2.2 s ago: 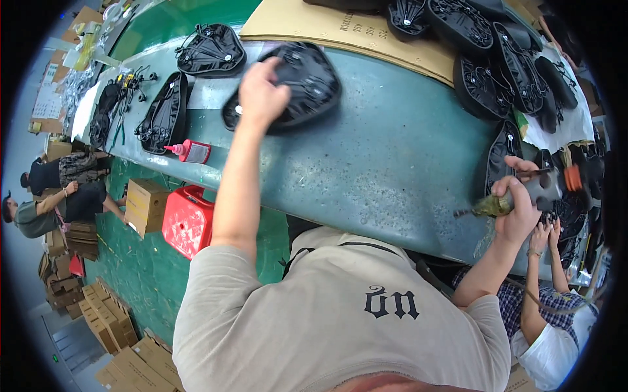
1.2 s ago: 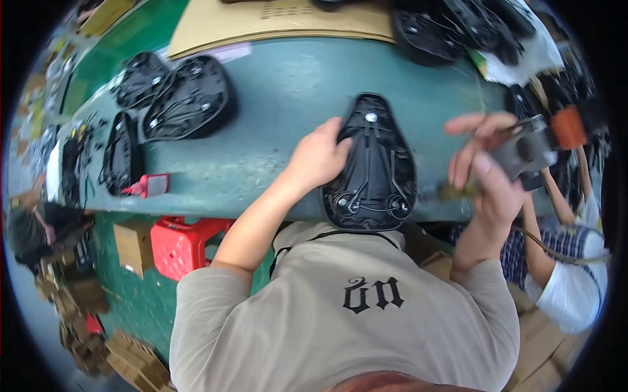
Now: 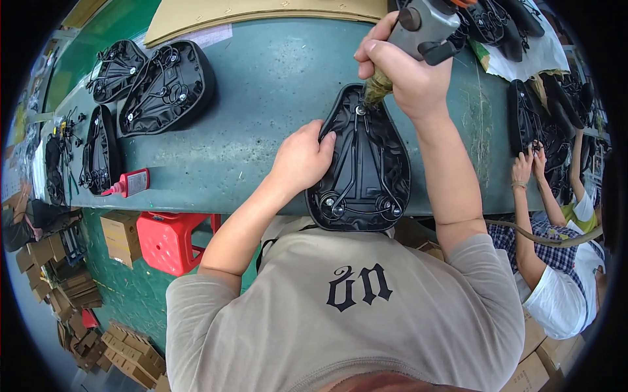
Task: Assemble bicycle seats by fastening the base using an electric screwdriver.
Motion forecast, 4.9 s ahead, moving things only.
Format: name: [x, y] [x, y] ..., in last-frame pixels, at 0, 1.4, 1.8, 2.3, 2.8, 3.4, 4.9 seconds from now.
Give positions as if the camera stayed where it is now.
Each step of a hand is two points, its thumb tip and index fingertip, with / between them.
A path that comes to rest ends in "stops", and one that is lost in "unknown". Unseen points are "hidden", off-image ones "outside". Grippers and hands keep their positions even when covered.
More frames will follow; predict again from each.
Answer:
electric screwdriver with orange collar: [420, 29] [489, 139] [530, 176] [505, 194] [471, 190] [516, 180] [513, 192]
black bicycle seat: [359, 162] hidden [326, 141] [330, 127] [325, 127] [309, 113] [101, 102]
right hand: [371, 44]/[370, 43] [432, 130]/[446, 111] [488, 157]/[501, 116] [460, 183]/[479, 145] [419, 164]/[439, 148] [489, 163]/[504, 139] [472, 167]/[493, 148]

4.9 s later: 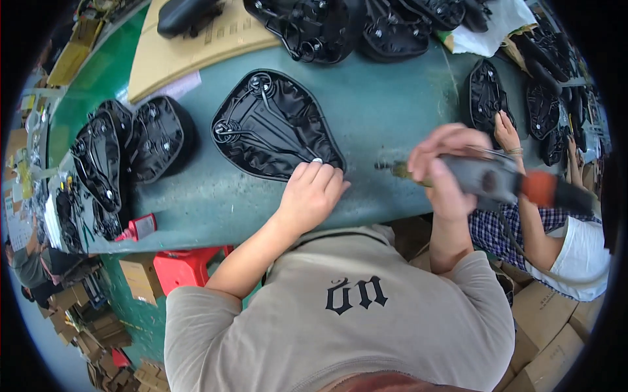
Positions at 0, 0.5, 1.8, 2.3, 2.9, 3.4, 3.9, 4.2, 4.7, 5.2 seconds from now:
electric screwdriver with orange collar: [481, 178] [404, 258] [399, 319] [398, 253] [369, 247] [416, 208] [367, 169] [463, 214] [446, 170] [450, 177]
black bicycle seat: [275, 127] [265, 176] [282, 182] [280, 186] [274, 189] [279, 204] [276, 202] [281, 201] [132, 48] [138, 69]
black bicycle seat: [186, 15] [186, 15] [186, 15] [186, 15] [186, 15] [186, 15] [186, 15] [186, 15] [186, 15] outside
left hand: [338, 184]/[333, 177] [263, 224]/[256, 233] [252, 193]/[237, 164] [280, 193]/[268, 176] [278, 196]/[268, 173] [267, 202]/[279, 184] [273, 199]/[279, 176] [270, 203]/[276, 187] [123, 46]/[117, 56] [197, 17]/outside
right hand: [429, 164]/[449, 137] [349, 248]/[359, 224] [364, 305]/[367, 293] [347, 241]/[357, 211] [336, 242]/[330, 225] [382, 207]/[370, 162] [324, 182]/[322, 159] [414, 207]/[421, 162] [411, 163]/[422, 146] [411, 168]/[426, 151]

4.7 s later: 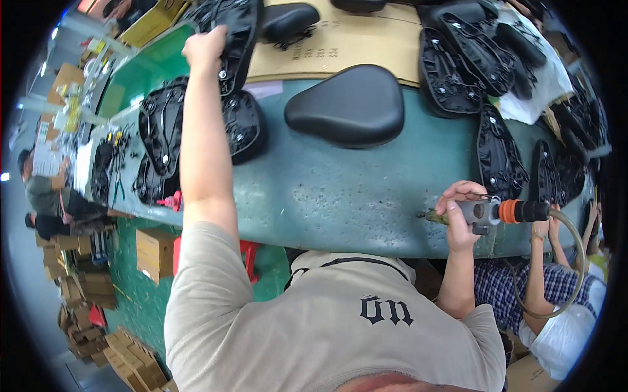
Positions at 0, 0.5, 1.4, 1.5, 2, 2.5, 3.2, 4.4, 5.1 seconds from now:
electric screwdriver with orange collar: [476, 213] [478, 220] [504, 230] [496, 228] [469, 190] [467, 192] [497, 238] [481, 249] [423, 240]
black bicycle seat: [232, 37] [237, 60] stops
black bicycle seat: [289, 22] [298, 14] [342, 206] [346, 208] [348, 208] [348, 206] [346, 211] [341, 196] [339, 200]
left hand: [225, 31]/[215, 39] [294, 32]/[285, 5] [290, 209]/[281, 198] [297, 202]/[288, 177] [355, 222]/[358, 193] [355, 220]/[360, 188] [314, 233]/[331, 205] [335, 206]/[329, 180] [340, 211]/[337, 183]
right hand: [449, 202]/[460, 190] [447, 207]/[463, 194] [476, 218]/[493, 191] [458, 211]/[477, 187] [428, 184]/[440, 171] [429, 190]/[433, 167] [473, 236]/[475, 195] [460, 254]/[462, 209] [391, 229]/[396, 219]

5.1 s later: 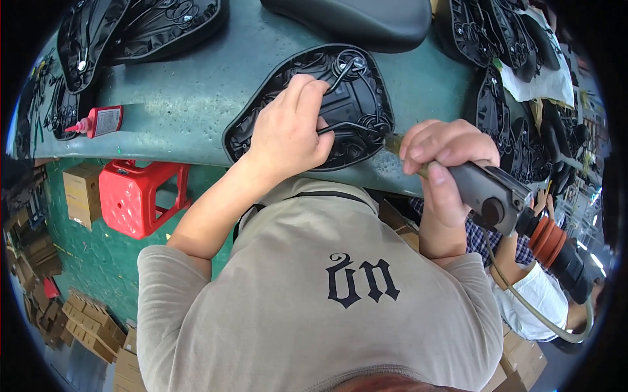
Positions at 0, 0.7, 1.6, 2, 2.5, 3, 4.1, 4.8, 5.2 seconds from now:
electric screwdriver with orange collar: [481, 194] [491, 156] [483, 156] [538, 213] [499, 193] [494, 179] [507, 169] [544, 167] [519, 116]
black bicycle seat: [316, 110] [328, 79] outside stops
black bicycle seat: [353, 18] [353, 18] [360, 2] [370, 61] [372, 68] [380, 70] [351, 87] [326, 107] [326, 106]
left hand: [318, 125]/[326, 87] [276, 85]/[252, 66] [312, 29]/outside [343, 57]/[325, 64] [356, 91]/[335, 88] [358, 89]/[335, 86] [349, 98]/[354, 67] [302, 82]/[333, 72] [307, 86]/[340, 72]
right hand: [430, 166]/[448, 157] [464, 138]/[477, 126] [456, 135]/[474, 125] [518, 184]/[537, 169] [457, 158]/[482, 143] [444, 145]/[461, 141] [461, 133]/[486, 125] [518, 154]/[538, 117] [478, 99]/[491, 74]

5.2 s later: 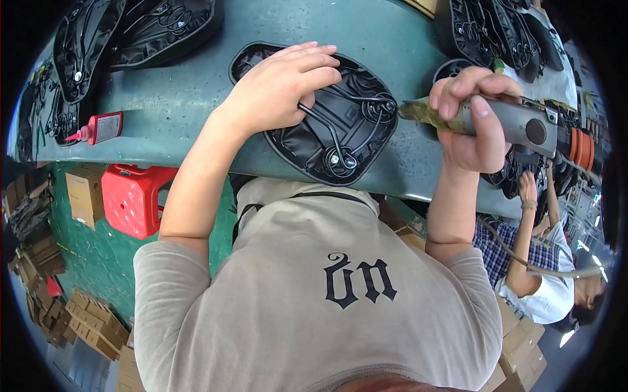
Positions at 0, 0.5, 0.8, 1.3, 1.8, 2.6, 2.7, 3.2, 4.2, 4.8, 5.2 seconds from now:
electric screwdriver with orange collar: [518, 125] [543, 188] [497, 167] [480, 176] [525, 225] [499, 54] [482, 41] outside [547, 119] [533, 106] [511, 72]
black bicycle seat: [319, 113] [322, 114] outside outside stops
black bicycle seat: [453, 74] [453, 74] [453, 74] [453, 74] [461, 113] [384, 129] [374, 125] [371, 120] [335, 96] [329, 94] [324, 93]
left hand: [299, 92]/[332, 78] [307, 82]/[314, 73] outside outside [432, 95]/[423, 73] [377, 163]/[394, 132] [383, 164]/[399, 134] [378, 156]/[395, 131] [348, 75]/[338, 70] [348, 77]/[329, 77] [355, 76]/[333, 76]
right hand: [474, 107]/[489, 81] [520, 168]/[540, 136] [469, 148]/[483, 135] [451, 158]/[473, 148] [493, 203]/[514, 190] [446, 28]/[456, 5] [426, 25]/[441, 3] outside [507, 88]/[518, 65] [496, 86]/[505, 52] [458, 54]/[464, 36]

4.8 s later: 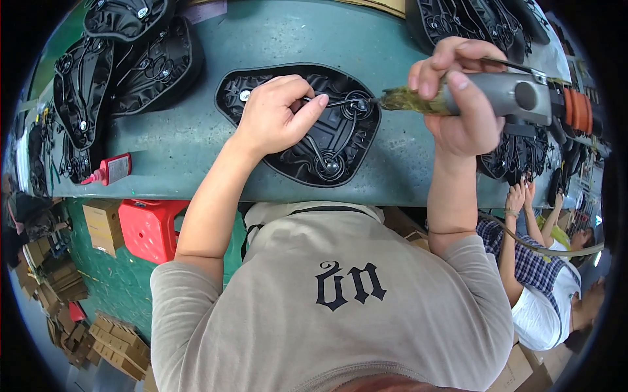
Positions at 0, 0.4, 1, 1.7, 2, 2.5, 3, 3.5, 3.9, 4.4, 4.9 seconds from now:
electric screwdriver with orange collar: [505, 98] [473, 66] [532, 189] [492, 127] [489, 100] [493, 123] [488, 164] [494, 135] [463, 141] [469, 174] [475, 181]
black bicycle seat: [304, 122] [303, 121] [315, 98] [315, 96] [314, 98] [336, 103] [344, 105] [317, 94] outside hidden outside
left hand: [322, 101]/[305, 104] [328, 100]/[309, 102] [326, 84]/[306, 96] [327, 90]/[308, 91] [328, 88]/[308, 89] [344, 96]/[326, 98] [368, 99]/[347, 94] [326, 99]/[317, 75] outside unknown
right hand: [462, 85]/[464, 45] [414, 61]/[416, 39] [500, 173]/[521, 120] [440, 104]/[465, 76] [434, 85]/[443, 72] [440, 104]/[458, 82] [438, 130]/[465, 113] [459, 117]/[474, 105] [435, 124]/[454, 112] [441, 149]/[461, 140] [446, 155]/[466, 147]

